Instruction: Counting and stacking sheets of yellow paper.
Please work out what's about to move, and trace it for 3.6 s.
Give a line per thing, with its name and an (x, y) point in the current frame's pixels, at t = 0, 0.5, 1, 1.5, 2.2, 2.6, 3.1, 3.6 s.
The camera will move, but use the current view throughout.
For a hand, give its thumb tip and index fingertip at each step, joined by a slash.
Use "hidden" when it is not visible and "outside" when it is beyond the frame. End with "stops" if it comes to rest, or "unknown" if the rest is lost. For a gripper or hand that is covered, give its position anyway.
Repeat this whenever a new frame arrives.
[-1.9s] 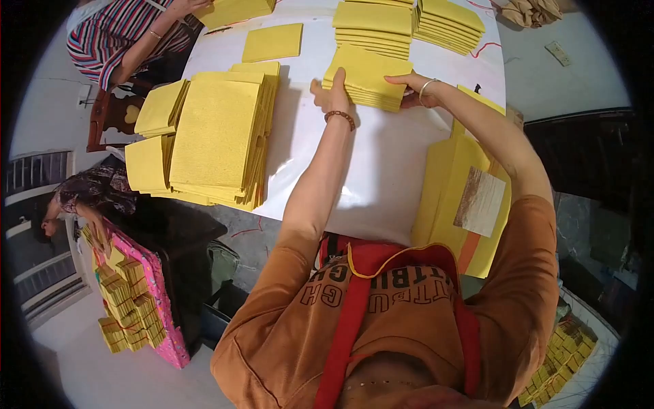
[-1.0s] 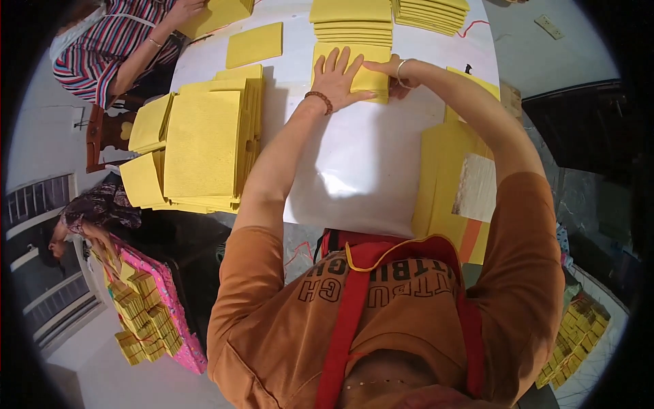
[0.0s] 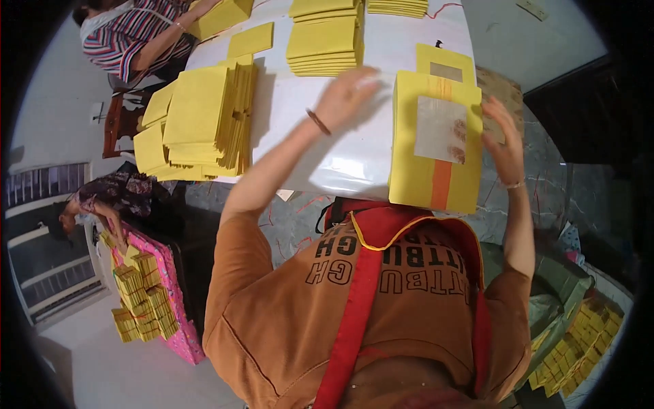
yellow paper sheets with silver foil square: (439, 133) (434, 132) (436, 133) (437, 130) (435, 130) (437, 125) (435, 149) (431, 129)
left hand: (375, 88)/(375, 74) (407, 197)/(418, 175) (407, 197)/(415, 189) (406, 187)/(405, 183) (405, 175)/(403, 179) (401, 168)/(418, 144) (397, 160)/(398, 151) (401, 130)/(391, 99)
right hand: (483, 131)/(485, 105) (464, 161)/(456, 151) (471, 155)/(455, 149) (479, 153)/(456, 151) (466, 173)/(454, 159) (460, 169)/(454, 158) (461, 180)/(462, 165) (463, 148)/(468, 124)

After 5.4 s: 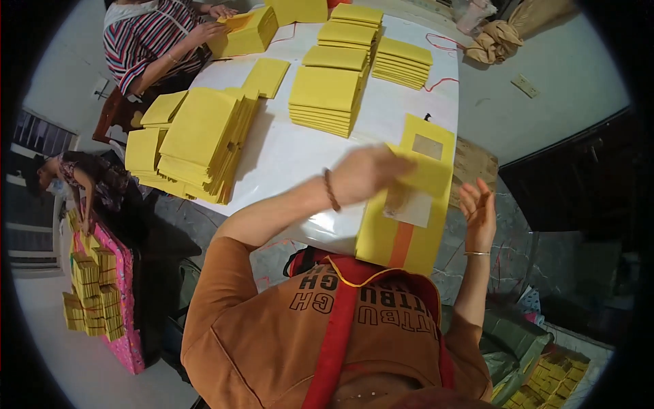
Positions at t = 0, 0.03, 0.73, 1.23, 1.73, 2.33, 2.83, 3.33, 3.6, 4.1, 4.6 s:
stack of folded yellow paper: (325, 99) (325, 99) (333, 114) (330, 111) (313, 119) (359, 87) (446, 121) (456, 131) (457, 131) (436, 125) (438, 120)
yellow paper sheets with silver foil square: (419, 174) (414, 160) (340, 99) hidden hidden hidden hidden hidden hidden hidden hidden
left hand: (388, 180)/(409, 163) (376, 162)/(398, 146) (322, 116)/(334, 101) (317, 98)/(311, 108) (294, 114)/(300, 114) (323, 85)/(318, 63) (408, 95)/(416, 76) (434, 128)/(431, 93) (439, 126)/(429, 91) (423, 111)/(408, 83) (415, 99)/(424, 77)
right hand: (493, 193)/(476, 179) (490, 188)/(475, 175) (342, 103)/(360, 111) (352, 108)/(357, 116) (327, 103)/(331, 109) (384, 91)/(404, 64) (461, 137)/(441, 122) (459, 143)/(435, 124) (460, 149)/(435, 128) (451, 141)/(427, 122) (455, 136)/(428, 118)

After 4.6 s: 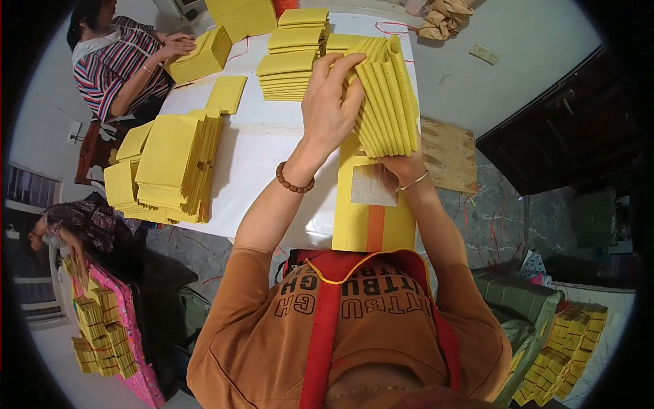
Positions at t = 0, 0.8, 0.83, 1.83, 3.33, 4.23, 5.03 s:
stack of folded yellow paper: (385, 97) (349, 52) (354, 45) (348, 79) (352, 56) (350, 50) hidden
left hand: (356, 81)/(361, 59) (287, 82)/(282, 61) (294, 75)/(291, 60) (329, 90)/(333, 102) (355, 60)/(357, 69) (356, 64)/(348, 69) (328, 186)/(338, 185)
right hand: (411, 111)/(380, 100) (368, 67)/(381, 48) (375, 60)/(380, 48) (362, 74)/(358, 80) (378, 73)/(379, 80) (410, 87)/(401, 90) (402, 209)/(402, 194)

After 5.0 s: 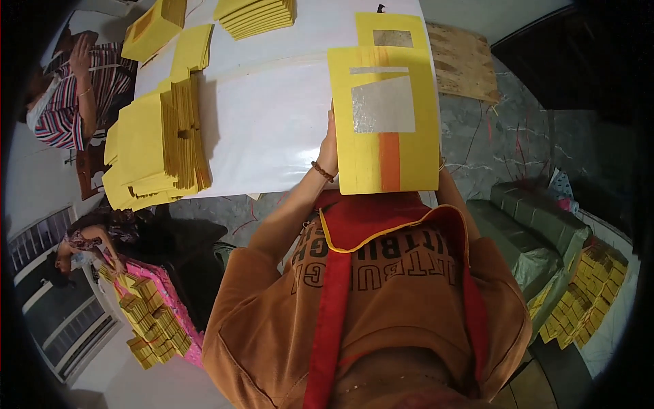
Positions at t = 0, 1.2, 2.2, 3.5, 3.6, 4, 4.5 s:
yellow paper sheets with silver foil square: (384, 115) (402, 126) (397, 120) (395, 152) (395, 150) (392, 118) (390, 113)
left hand: (331, 115)/(343, 110) (380, 176)/(384, 161) (370, 160)/(371, 163) (354, 169)/(368, 156) (356, 170)/(362, 155) (352, 121)/(355, 122) (355, 115)/(350, 118)
right hand: (421, 132)/(419, 113) (438, 134)/(423, 131) (441, 124)/(423, 127) (430, 170)/(427, 161) (430, 169)/(427, 158) (430, 126)/(434, 104) (422, 124)/(424, 104)

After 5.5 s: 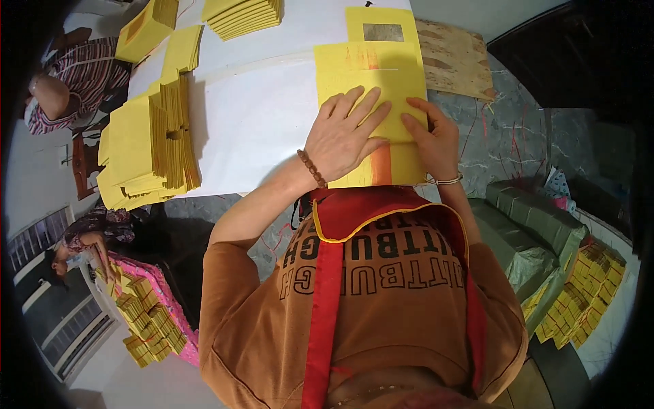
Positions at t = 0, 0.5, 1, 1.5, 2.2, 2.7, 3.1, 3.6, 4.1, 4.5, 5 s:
yellow paper sheets with silver foil square: (376, 106) (375, 105) (319, 47) (272, 108) (272, 106) (271, 125) stops
left hand: (380, 142)/(386, 105) (381, 147)/(388, 107) (303, 64)/(310, 51) (284, 126)/(287, 105) (288, 124)/(290, 108) (356, 178)/(361, 158) (354, 170)/(354, 164) (346, 151)/(343, 152) (350, 158)/(354, 154) (358, 185)/(374, 160) (354, 189)/(373, 158)
right hand: (405, 118)/(410, 102) (383, 167)/(391, 127) (416, 149)/(424, 112) (403, 148)/(399, 128) (399, 147)/(396, 131) (398, 146)/(394, 131) (428, 135)/(400, 135) (431, 142)/(401, 131) (403, 153)/(400, 131) (406, 139)/(401, 123) (406, 139)/(403, 121)

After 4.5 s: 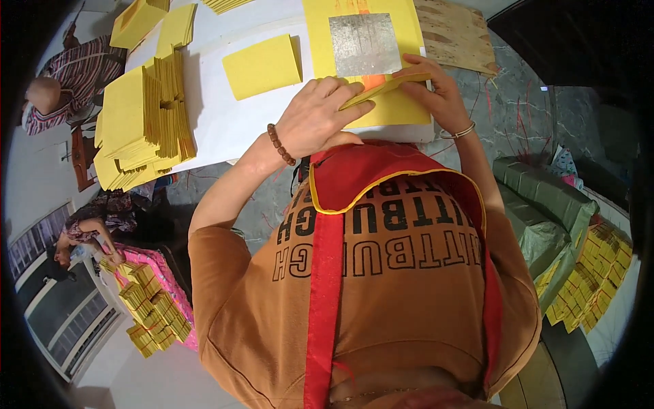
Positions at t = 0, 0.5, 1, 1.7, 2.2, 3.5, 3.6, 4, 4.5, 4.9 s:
yellow paper sheets with silver foil square: (364, 47) (364, 46) (364, 47) (364, 46) (366, 47) (366, 46) (365, 46) (366, 43) (371, 73) (369, 75)
left hand: (356, 133)/(372, 104) (353, 136)/(370, 102) (350, 134)/(370, 103) (355, 113)/(357, 102) (361, 127)/(359, 105) (349, 115)/(370, 100) (350, 111)/(374, 93) (350, 106)/(369, 78) (322, 97)/(344, 76) (337, 102)/(335, 87)
right hand: (406, 87)/(399, 72) (405, 85)/(401, 68) (406, 85)/(401, 66) (420, 81)/(412, 55) (401, 126)/(416, 63) (403, 127)/(412, 65) (403, 122)/(415, 60) (409, 86)/(404, 68) (412, 94)/(412, 75) (410, 102)/(406, 89)

